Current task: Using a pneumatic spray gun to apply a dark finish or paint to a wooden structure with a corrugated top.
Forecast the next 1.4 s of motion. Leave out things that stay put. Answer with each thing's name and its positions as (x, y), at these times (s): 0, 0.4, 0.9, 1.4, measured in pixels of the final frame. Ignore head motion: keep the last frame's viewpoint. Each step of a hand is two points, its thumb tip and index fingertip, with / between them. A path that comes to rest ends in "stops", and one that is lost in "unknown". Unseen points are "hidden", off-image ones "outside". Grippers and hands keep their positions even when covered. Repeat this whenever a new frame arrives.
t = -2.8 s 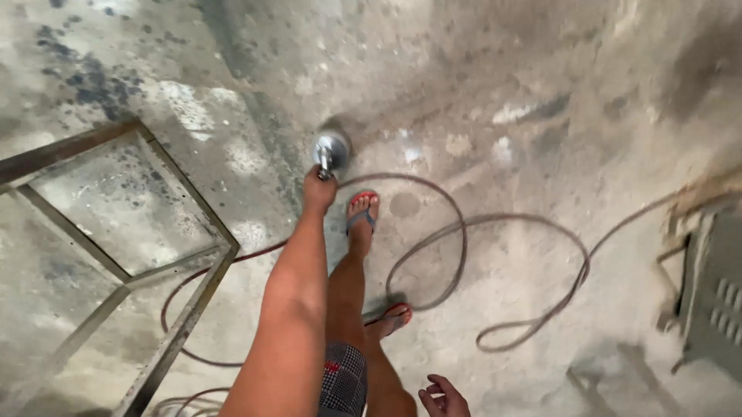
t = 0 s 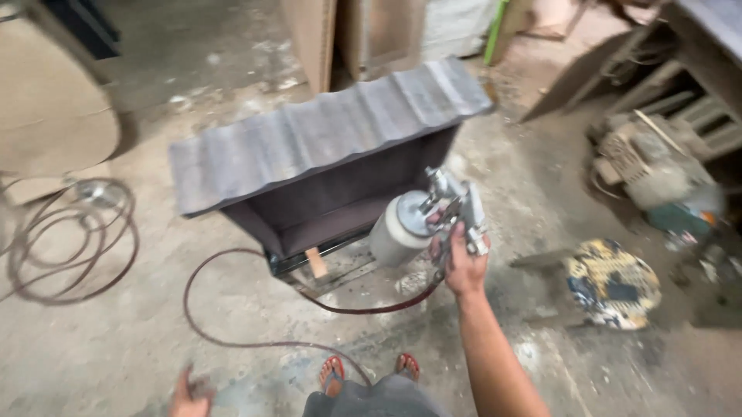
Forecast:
metal spray gun with paint cup: (427, 218) (471, 194) (275, 271) (395, 243)
dark red air hose: (319, 306) (320, 308) (253, 360) (276, 331)
left hand: (212, 377)/(191, 350) (247, 358)/(232, 326) (287, 384)/(280, 366) (272, 393)/(277, 374)
right hand: (456, 223)/(445, 213) (498, 176)/(483, 176) (296, 259)/(282, 259) (399, 230)/(402, 234)

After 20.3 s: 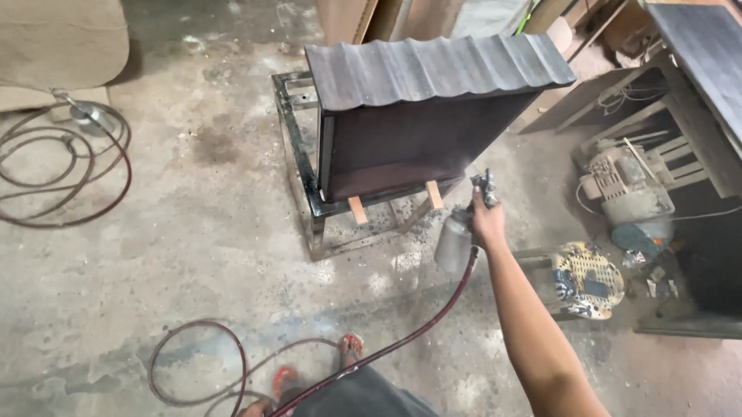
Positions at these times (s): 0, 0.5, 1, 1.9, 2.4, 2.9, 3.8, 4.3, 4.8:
metal spray gun with paint cup: (466, 222) (493, 234) (337, 180) (520, 84) (596, 84) (467, 109) (475, 126) (612, 118) (515, 149)
dark red air hose: hidden (366, 329) (353, 405) (440, 321) (430, 345) (422, 367) (422, 377) (474, 336) (433, 380)
right hand: (478, 187)/(472, 205) (543, 229)/(522, 225) (354, 70)/(364, 153) outside/(541, 13) outside/(616, 38) outside/(487, 48) (488, 19)/(489, 69) (640, 18)/(617, 48) (519, 66)/(525, 124)

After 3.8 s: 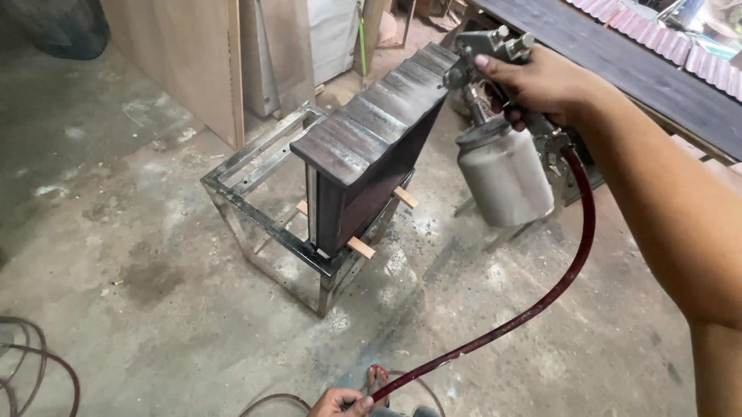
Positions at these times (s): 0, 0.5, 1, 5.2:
metal spray gun with paint cup: (499, 130) (538, 80) (520, 131) (154, 236)
dark red air hose: (522, 319) (521, 271) (518, 319) (159, 313)
left hand: (372, 396)/(362, 415) (408, 351)/(403, 365) (386, 386)/(373, 400) (43, 289)/(46, 299)
right hand: (473, 62)/(488, 92) (524, 16)/(515, 37) (494, 79)/(516, 113) (132, 231)/(174, 226)

